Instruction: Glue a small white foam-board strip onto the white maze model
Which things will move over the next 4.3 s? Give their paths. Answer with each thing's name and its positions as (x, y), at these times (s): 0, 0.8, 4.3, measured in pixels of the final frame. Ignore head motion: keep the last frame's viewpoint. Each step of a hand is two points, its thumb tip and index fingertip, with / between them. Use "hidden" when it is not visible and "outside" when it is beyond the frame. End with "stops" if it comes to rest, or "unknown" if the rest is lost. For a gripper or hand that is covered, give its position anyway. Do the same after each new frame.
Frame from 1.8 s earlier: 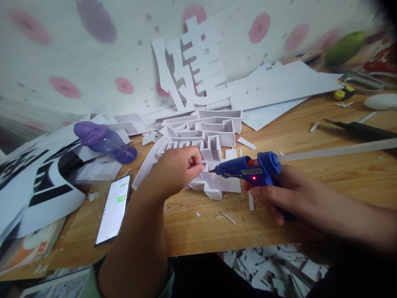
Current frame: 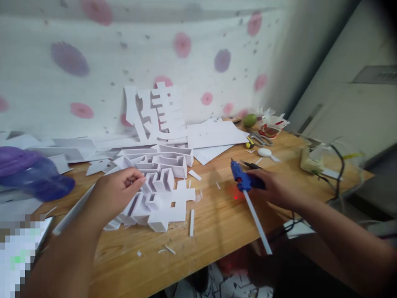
small white foam-board strip: (145, 177) (156, 198) (157, 199)
left hand: (144, 180)/(142, 184) (152, 205)/(157, 195) (153, 202)/(156, 197)

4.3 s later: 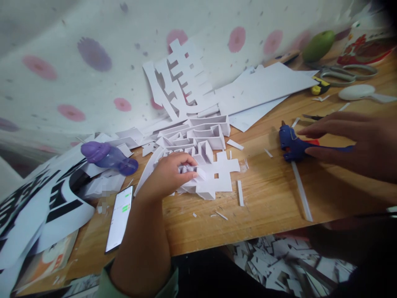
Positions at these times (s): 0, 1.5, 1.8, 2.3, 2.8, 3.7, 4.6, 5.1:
left hand: (195, 173)/(196, 168) (196, 173)/(197, 169) (196, 173)/(197, 169) (197, 173)/(197, 169) (196, 173)/(197, 170) (157, 153)/(161, 154) unknown

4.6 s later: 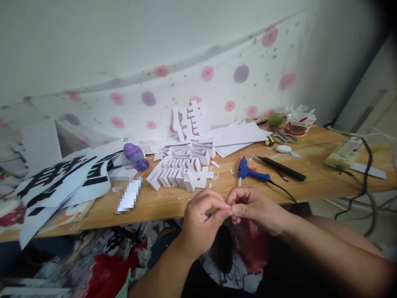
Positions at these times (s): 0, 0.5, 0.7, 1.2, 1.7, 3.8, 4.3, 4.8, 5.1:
left hand: (232, 210)/(231, 212) (213, 202)/(214, 212) (210, 196)/(215, 203) (208, 196)/(211, 198) (205, 196)/(207, 196) unknown
right hand: (231, 210)/(230, 211) (232, 184)/(231, 187) (226, 197)/(221, 196) (217, 202)/(207, 195) (211, 201)/(203, 195) unknown

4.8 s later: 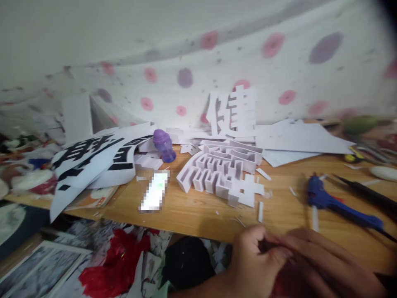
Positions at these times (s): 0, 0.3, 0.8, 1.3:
left hand: (292, 249)/(284, 250) (294, 247)/(293, 250) (329, 283)/(335, 291) outside
right hand: (301, 259)/(279, 241) (318, 256)/(296, 233) outside/(344, 260) outside/(379, 291)

